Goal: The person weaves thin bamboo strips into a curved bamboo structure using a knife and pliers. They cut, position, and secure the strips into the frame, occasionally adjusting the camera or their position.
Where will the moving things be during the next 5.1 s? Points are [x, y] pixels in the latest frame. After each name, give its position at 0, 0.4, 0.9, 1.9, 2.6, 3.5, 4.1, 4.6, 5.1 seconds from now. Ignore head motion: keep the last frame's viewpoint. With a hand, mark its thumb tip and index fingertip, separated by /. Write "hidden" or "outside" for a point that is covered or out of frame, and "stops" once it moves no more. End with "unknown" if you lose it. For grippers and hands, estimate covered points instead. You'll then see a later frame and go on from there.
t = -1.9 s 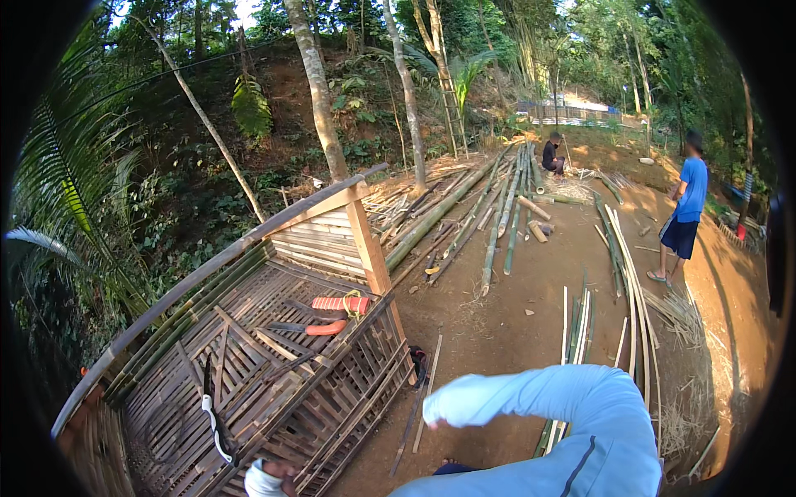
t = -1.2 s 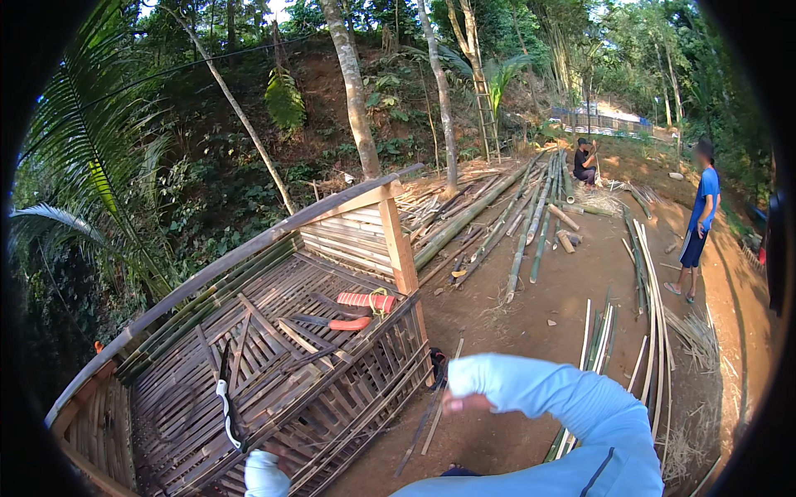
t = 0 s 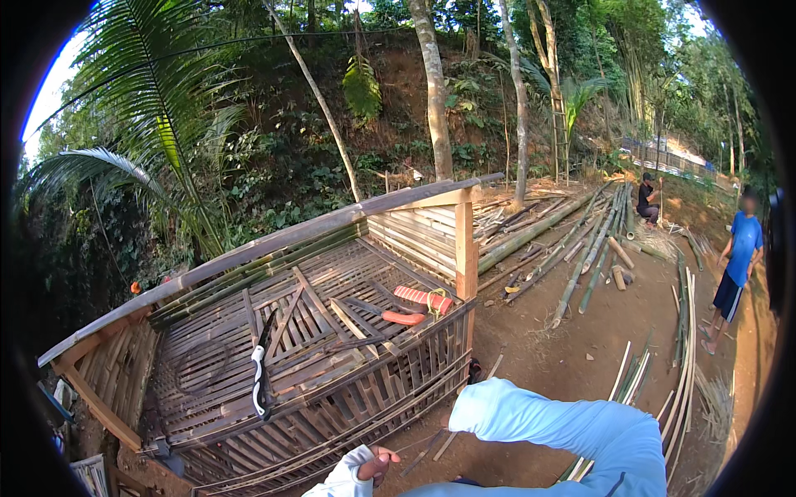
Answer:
short piece of thin wire: [417, 444] [405, 437] [421, 436] hidden hidden [417, 481] [414, 470] [558, 359] hidden
left hand: [379, 456]/[381, 464] [353, 445]/[357, 453] [371, 474]/[372, 472] [397, 477]/[405, 481] [410, 483]/[412, 489] [405, 489]/[413, 489] [387, 481]/[392, 481] [337, 495]/outside [420, 485]/[412, 493]
right hand: [463, 420]/[451, 421] [465, 430]/[455, 424] [458, 409]/[456, 407] [435, 471]/[435, 464] [425, 482]/[432, 479] [423, 478]/[427, 477] [436, 461]/[441, 460] [559, 367]/[559, 372] [437, 476]/[441, 474]

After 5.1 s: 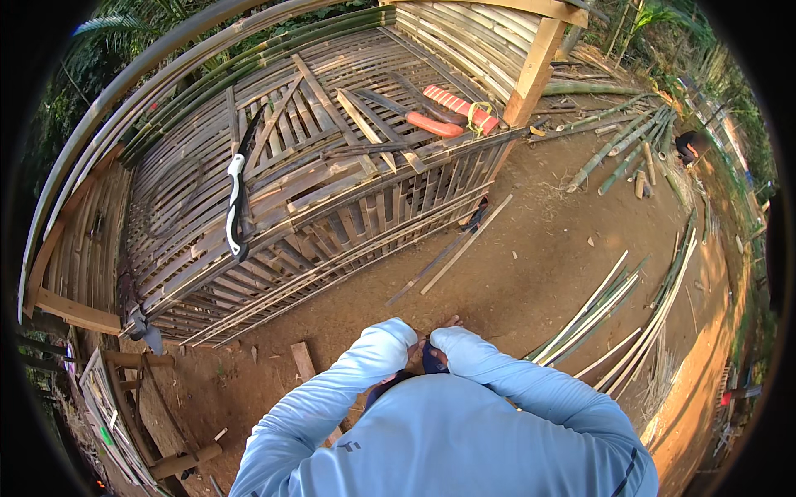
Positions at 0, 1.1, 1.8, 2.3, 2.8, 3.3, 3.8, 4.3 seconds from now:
dark pointed bamboo strip: [387, 129] [387, 129] [387, 129] [387, 129] [387, 129] [387, 129] [387, 129] [363, 109]
long dark metal pliers: [369, 148] [369, 148] [352, 165] [334, 141] stops
left hand: [416, 348]/[405, 355] [394, 167]/[384, 167] [357, 208]/[342, 180] [336, 179]/[325, 159] [452, 339]/[447, 340] [476, 309]/[470, 308] [404, 135]/[381, 140] [357, 142]/[348, 138]
right hand: [441, 349]/[445, 345] [492, 198]/[487, 198] [490, 259]/[486, 260] [480, 262]/[481, 263] [527, 330]/[523, 326] [533, 305]/[529, 304] [484, 264]/[476, 265] [495, 252]/[487, 254]

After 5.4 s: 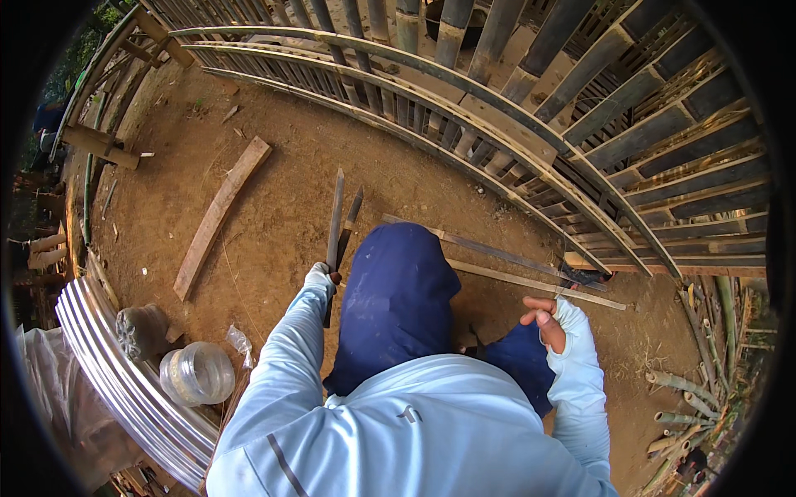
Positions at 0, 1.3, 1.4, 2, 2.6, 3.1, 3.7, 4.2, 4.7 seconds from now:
dark pointed bamboo strip: [348, 226] [495, 83] [523, 91] [538, 158] [614, 279] [633, 173] [700, 145] [702, 132] [704, 134]
pale pointed bamboo strip: [336, 217] [380, 194] [380, 194] [380, 194] [380, 194] hidden hidden hidden hidden
short piece of thin wire: hidden [569, 258] [608, 260] [642, 265] hidden hidden hidden hidden hidden
left hand: [340, 276]/[329, 270] [551, 196]/[538, 158] [579, 197]/[567, 155] [576, 168]/[557, 154] [605, 279]/[594, 254] [664, 172]/[644, 160] [711, 119]/[691, 94] [715, 113]/[696, 100] [716, 116]/[700, 105]
right hand: [537, 312]/[529, 303] [554, 279]/[566, 262] [583, 279]/[586, 264] [616, 282]/[617, 254] [671, 272]/[664, 270] [633, 291]/[662, 269] [694, 249]/[714, 240] [699, 229]/[719, 219] [698, 231]/[720, 221]

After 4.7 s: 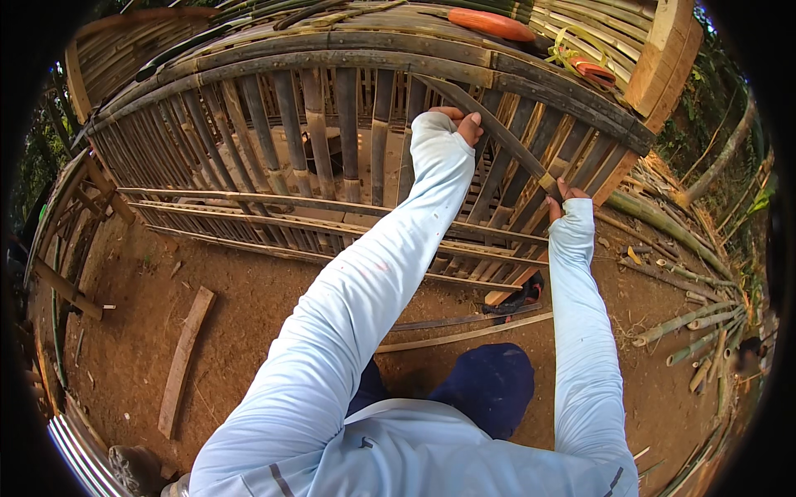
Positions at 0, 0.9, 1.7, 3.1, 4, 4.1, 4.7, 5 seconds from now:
dark pointed bamboo strip: [499, 132] [498, 130] [506, 150] [513, 141] [525, 143] [526, 144] [528, 142] [520, 139]
left hand: [477, 115]/[466, 119] [472, 111]/[465, 118] [453, 106]/[440, 111] [452, 101]/[443, 110] [441, 86]/[426, 90] [441, 85]/[423, 88] [437, 78]/[418, 78] [429, 73]/[410, 72]
right hand: [550, 201]/[560, 178] [550, 198]/[562, 175] [553, 217]/[562, 216] [568, 212]/[581, 212] [582, 184]/[575, 194] [585, 186]/[584, 194] [584, 185]/[583, 194] [575, 182]/[579, 193]

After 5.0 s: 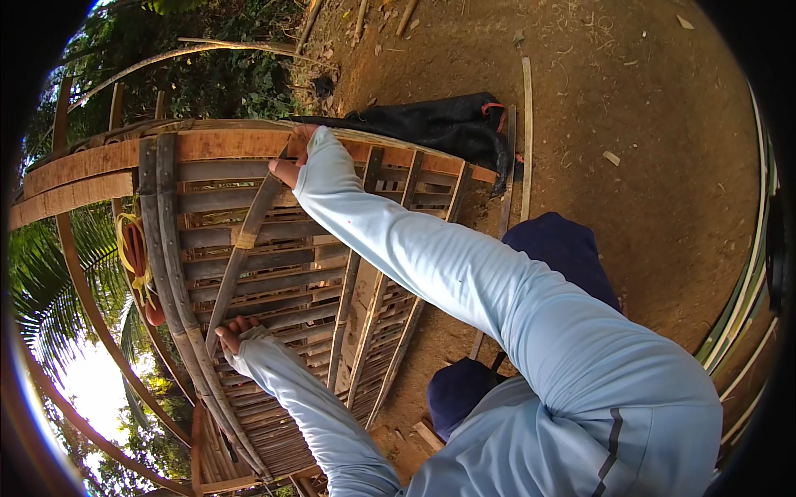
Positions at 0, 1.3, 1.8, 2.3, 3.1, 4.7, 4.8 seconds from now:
dark pointed bamboo strip: [245, 242] [244, 244] [243, 242] [247, 262] [242, 252] [232, 277] [232, 279]
left hand: [213, 329]/[220, 327] [213, 330]/[219, 327] [214, 328]/[223, 327] [225, 324]/[237, 317] [222, 312]/[234, 302] [229, 308]/[243, 305] [233, 304]/[244, 306]
right hand: [270, 173]/[297, 139] [266, 163]/[291, 143] [265, 163]/[293, 138] [293, 148]/[319, 123] [291, 128]/[312, 117] [233, 267]/[249, 236] [235, 266]/[252, 238]

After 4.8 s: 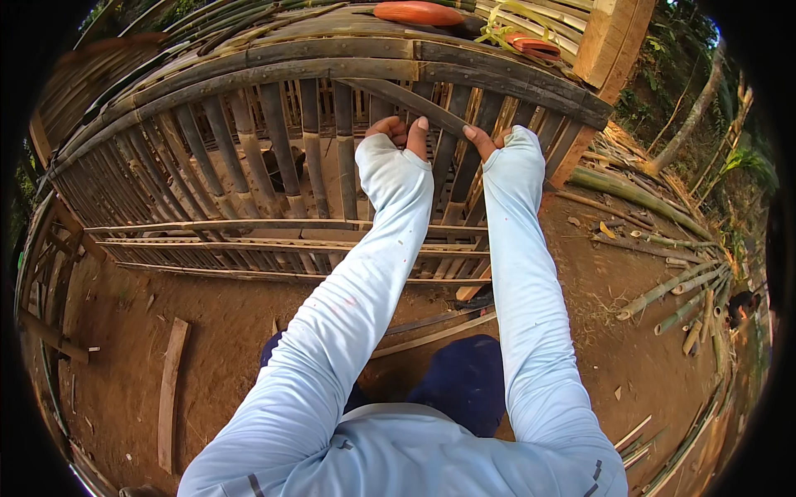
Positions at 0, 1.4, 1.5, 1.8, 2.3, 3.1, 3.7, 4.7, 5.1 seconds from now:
dark pointed bamboo strip: [450, 123] [464, 129] [466, 129] [465, 130] [463, 128] [450, 122] [448, 121] [441, 120] [440, 120]
left hand: [423, 121]/[397, 123] [434, 113]/[405, 120] [432, 113]/[405, 119] [437, 110]/[409, 119] [436, 112]/[410, 117] [438, 114]/[407, 120] [470, 128]/[429, 112] [395, 118]/[394, 128] [389, 139]/[383, 132]
right hand: [465, 130]/[501, 159] [507, 147]/[494, 151] [505, 150]/[492, 155] [496, 157]/[489, 136] [495, 152]/[488, 140] [464, 112]/[458, 117] [465, 116]/[457, 123] [444, 140]/[451, 139] [445, 136]/[449, 134]

